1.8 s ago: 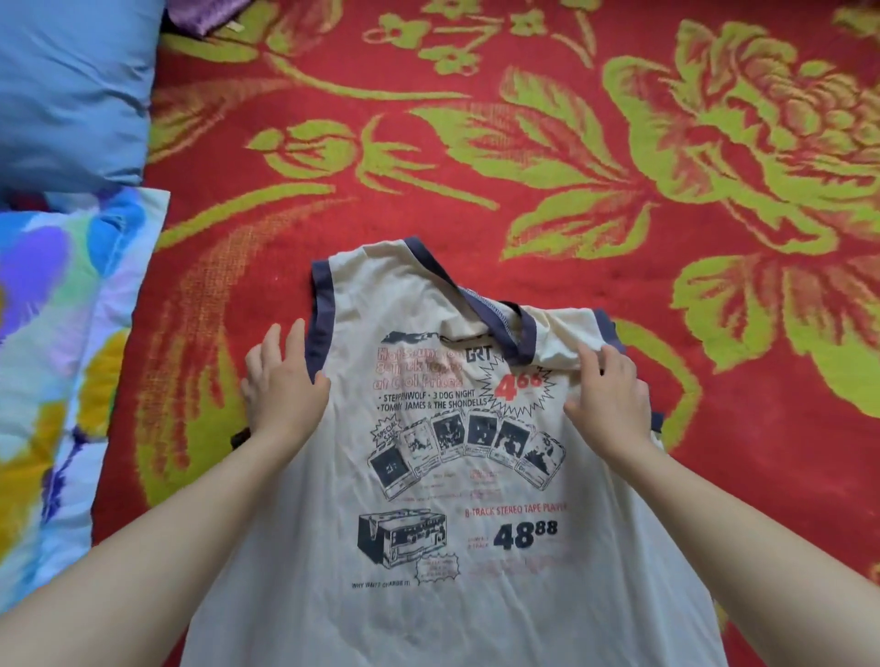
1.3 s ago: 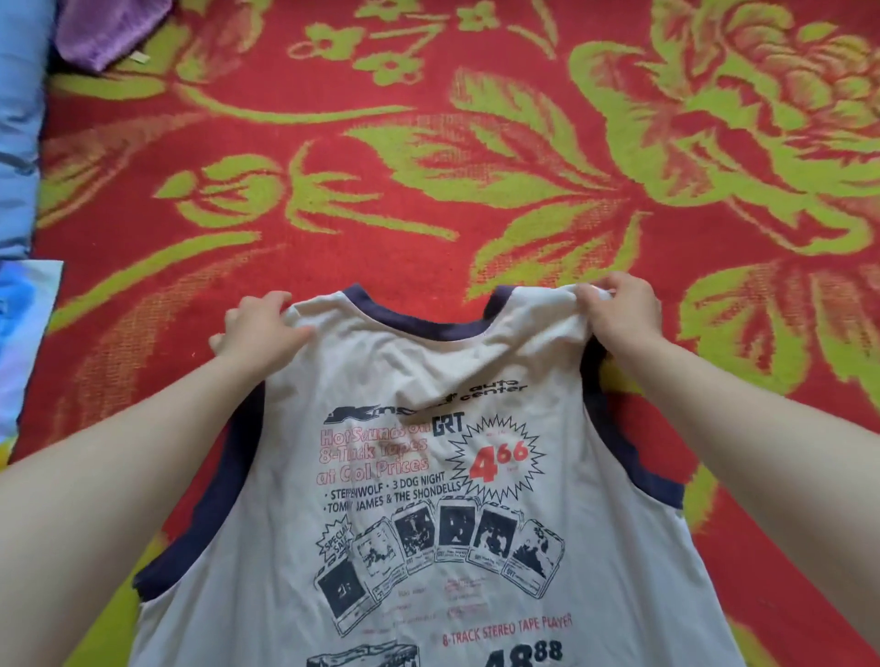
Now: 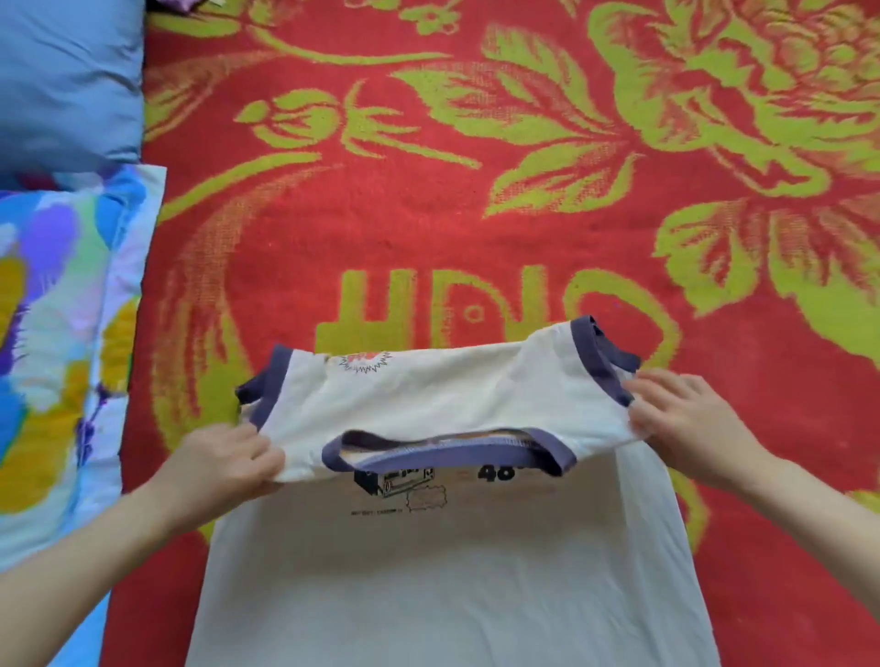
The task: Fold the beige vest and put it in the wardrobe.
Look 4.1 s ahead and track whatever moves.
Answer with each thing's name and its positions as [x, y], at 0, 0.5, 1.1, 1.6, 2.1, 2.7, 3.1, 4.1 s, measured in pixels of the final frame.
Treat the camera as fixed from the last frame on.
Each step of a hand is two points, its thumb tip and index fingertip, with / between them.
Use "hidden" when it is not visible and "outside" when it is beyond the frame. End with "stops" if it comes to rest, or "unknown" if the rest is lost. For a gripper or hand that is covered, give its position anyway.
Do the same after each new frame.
beige vest with navy trim: [451, 502] [450, 515] [448, 512] [452, 520] [458, 571] [457, 570] [458, 579] [458, 532]
left hand: [292, 454]/[263, 463] [300, 465]/[302, 445] [258, 350]/[245, 340] [292, 366]/[282, 369] [224, 531]/[211, 539] outside/[247, 619] [249, 488]/[272, 463] [207, 439]/[205, 444]
right hand: [649, 422]/[640, 412] [597, 408]/[599, 396] [607, 337]/[610, 320] [602, 344]/[606, 344] [709, 478]/[718, 490] [663, 571]/[643, 556] [645, 457]/[669, 433] [649, 431]/[659, 444]

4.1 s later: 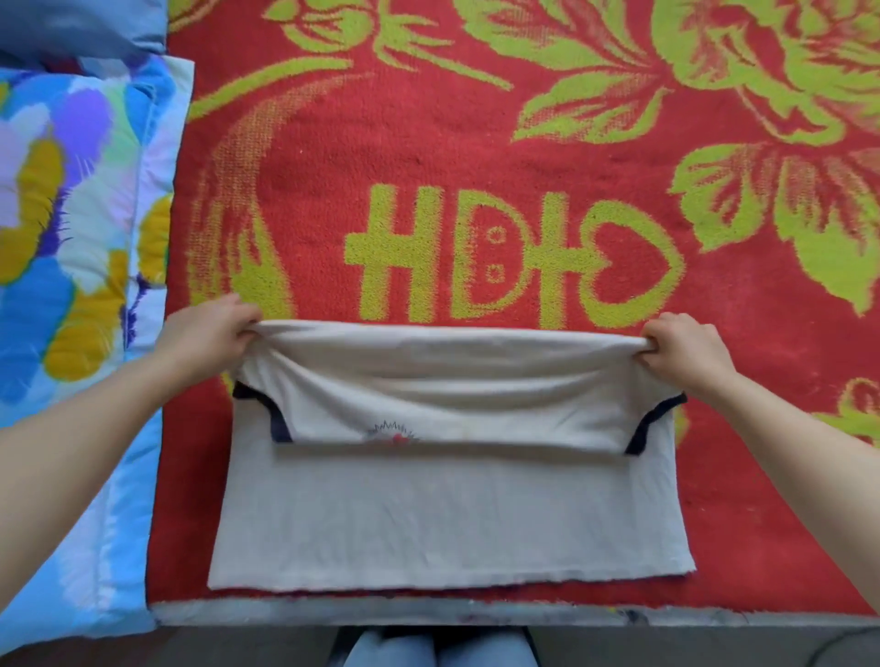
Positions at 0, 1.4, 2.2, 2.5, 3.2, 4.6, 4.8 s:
beige vest with navy trim: [454, 454] [456, 424] [469, 410] [450, 422] [345, 412] outside hidden
left hand: [249, 328]/[247, 332] [289, 383]/[294, 344] [399, 529]/[403, 449] [382, 522]/[391, 448] [316, 509]/[330, 458] outside outside
right hand: [648, 346]/[657, 354] [629, 430]/[658, 429] [656, 430]/[670, 441] [609, 398]/[637, 415] [420, 495]/[413, 440] outside outside

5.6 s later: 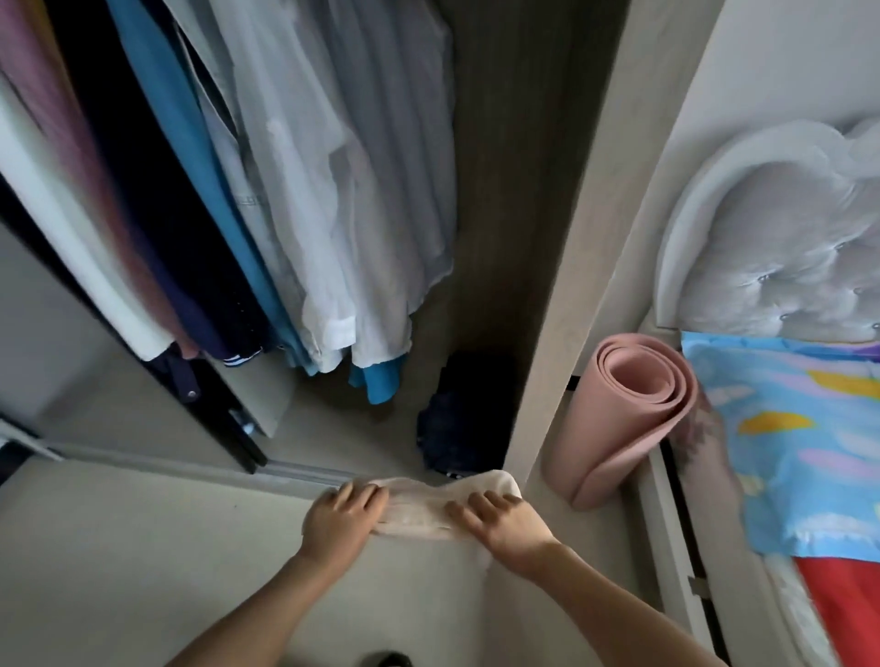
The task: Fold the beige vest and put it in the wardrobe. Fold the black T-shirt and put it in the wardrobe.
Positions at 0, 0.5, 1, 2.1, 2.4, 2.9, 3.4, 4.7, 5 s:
beige vest with navy trim: [424, 506] [363, 464] [361, 428] [379, 401] [394, 383] [393, 389] [393, 389] hidden hidden
left hand: [359, 499]/[372, 505] [314, 487]/[326, 480] [333, 438]/[340, 428] [370, 435]/[364, 418] [369, 435]/[366, 422] [352, 463]/[352, 446] [301, 493]/[300, 481] outside outside
right hand: [495, 558]/[456, 508] [435, 526]/[399, 476] [391, 448]/[376, 433] [383, 432]/[393, 415] [397, 411]/[407, 395] [361, 465]/[370, 453] [340, 476]/[326, 457] outside outside

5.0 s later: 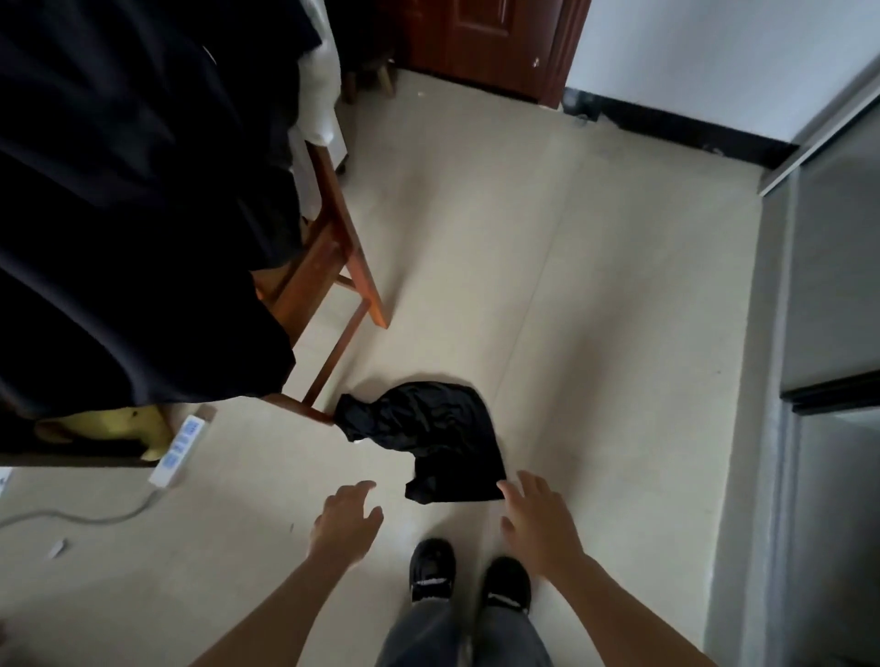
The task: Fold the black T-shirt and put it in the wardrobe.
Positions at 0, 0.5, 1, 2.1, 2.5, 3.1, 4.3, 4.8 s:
left hand: [375, 499]/[371, 472] [421, 484]/[414, 464] [415, 474]/[418, 469] outside unknown
right hand: [506, 576]/[502, 522] [479, 485]/[477, 459] [485, 469]/[482, 462] outside unknown

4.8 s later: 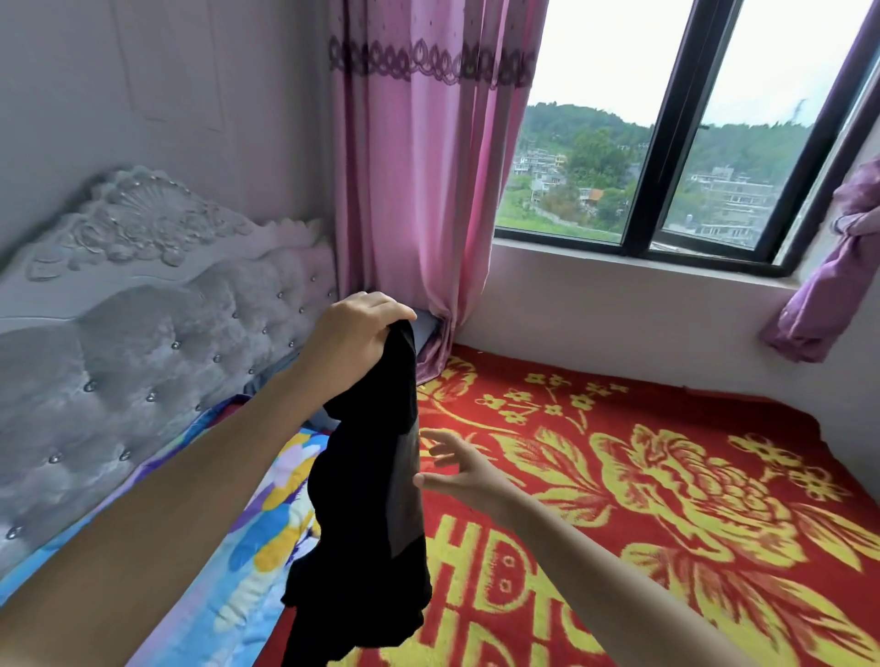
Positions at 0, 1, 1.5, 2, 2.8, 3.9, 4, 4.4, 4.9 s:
black T-shirt with gray print: [369, 502] [401, 508] [355, 514] [430, 499] [549, 521] [532, 531] [529, 540] [574, 581] [566, 570]
left hand: [378, 323]/[410, 321] [401, 364]/[419, 362] [346, 377]/[352, 380] [394, 416]/[387, 392] [525, 410]/[524, 409] [499, 449]/[490, 464] [471, 462]/[465, 474] [422, 451]/[425, 442] [623, 469]/[612, 464]
right hand: [412, 473]/[414, 433] [460, 488]/[455, 490] [428, 445]/[414, 446] [476, 302]/[462, 298] [790, 349]/[765, 326] [603, 320]/[591, 315] [645, 334]/[633, 329] [695, 367]/[679, 367] [619, 336]/[611, 338]

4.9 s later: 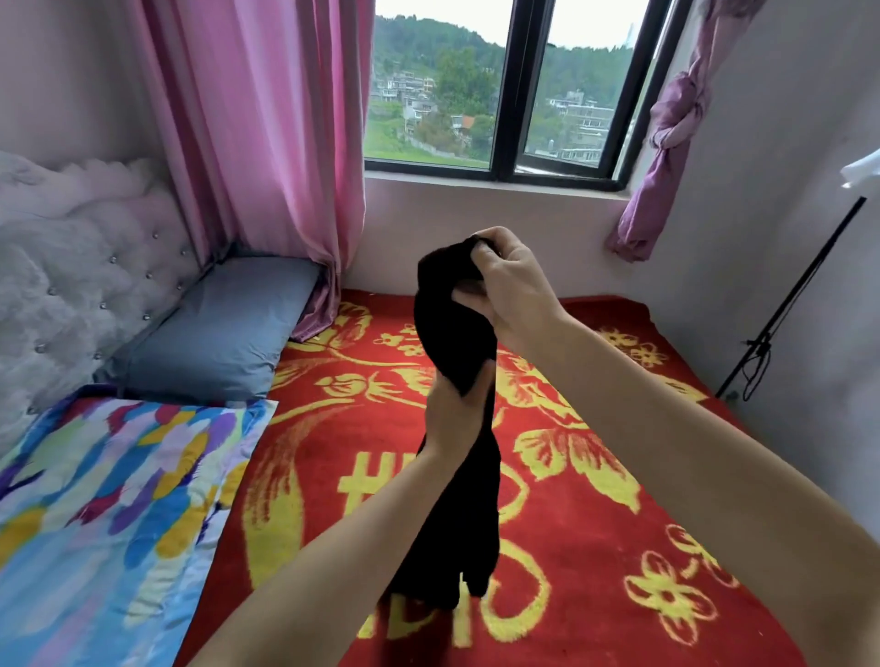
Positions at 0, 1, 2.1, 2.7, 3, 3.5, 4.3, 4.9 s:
black T-shirt with gray print: [457, 461] [335, 406] [362, 419] [373, 415] [375, 430] [378, 535] [383, 553] [450, 495]
left hand: [493, 366]/[485, 366] [302, 294]/[314, 300] [241, 303]/[234, 291] [224, 353]/[193, 350] [228, 296]/[234, 292] [329, 591]/[312, 550] outside [501, 467]/[527, 441]
right hand: [474, 247]/[465, 249] [385, 361]/[385, 322] [505, 316]/[517, 305] [554, 329]/[573, 329] [522, 323]/[521, 320] [431, 588]/[449, 549] outside [500, 434]/[495, 440]

